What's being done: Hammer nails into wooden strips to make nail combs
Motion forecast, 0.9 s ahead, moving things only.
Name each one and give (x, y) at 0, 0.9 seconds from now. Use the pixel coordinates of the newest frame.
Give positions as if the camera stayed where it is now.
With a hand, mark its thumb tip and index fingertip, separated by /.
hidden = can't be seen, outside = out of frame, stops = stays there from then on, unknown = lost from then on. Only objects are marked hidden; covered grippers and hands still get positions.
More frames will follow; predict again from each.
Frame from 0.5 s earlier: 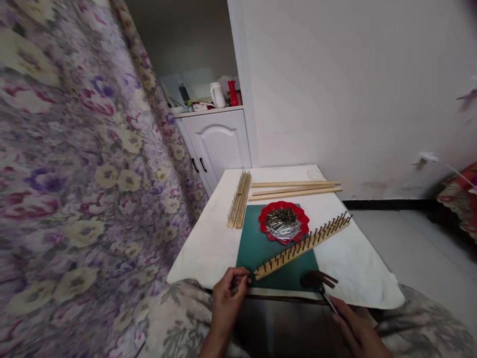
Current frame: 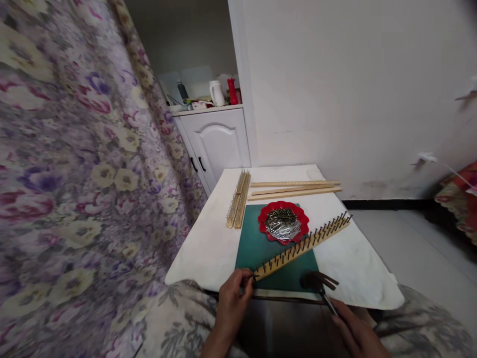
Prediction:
left hand: (250, 280)/(253, 279) (258, 275)/(261, 279)

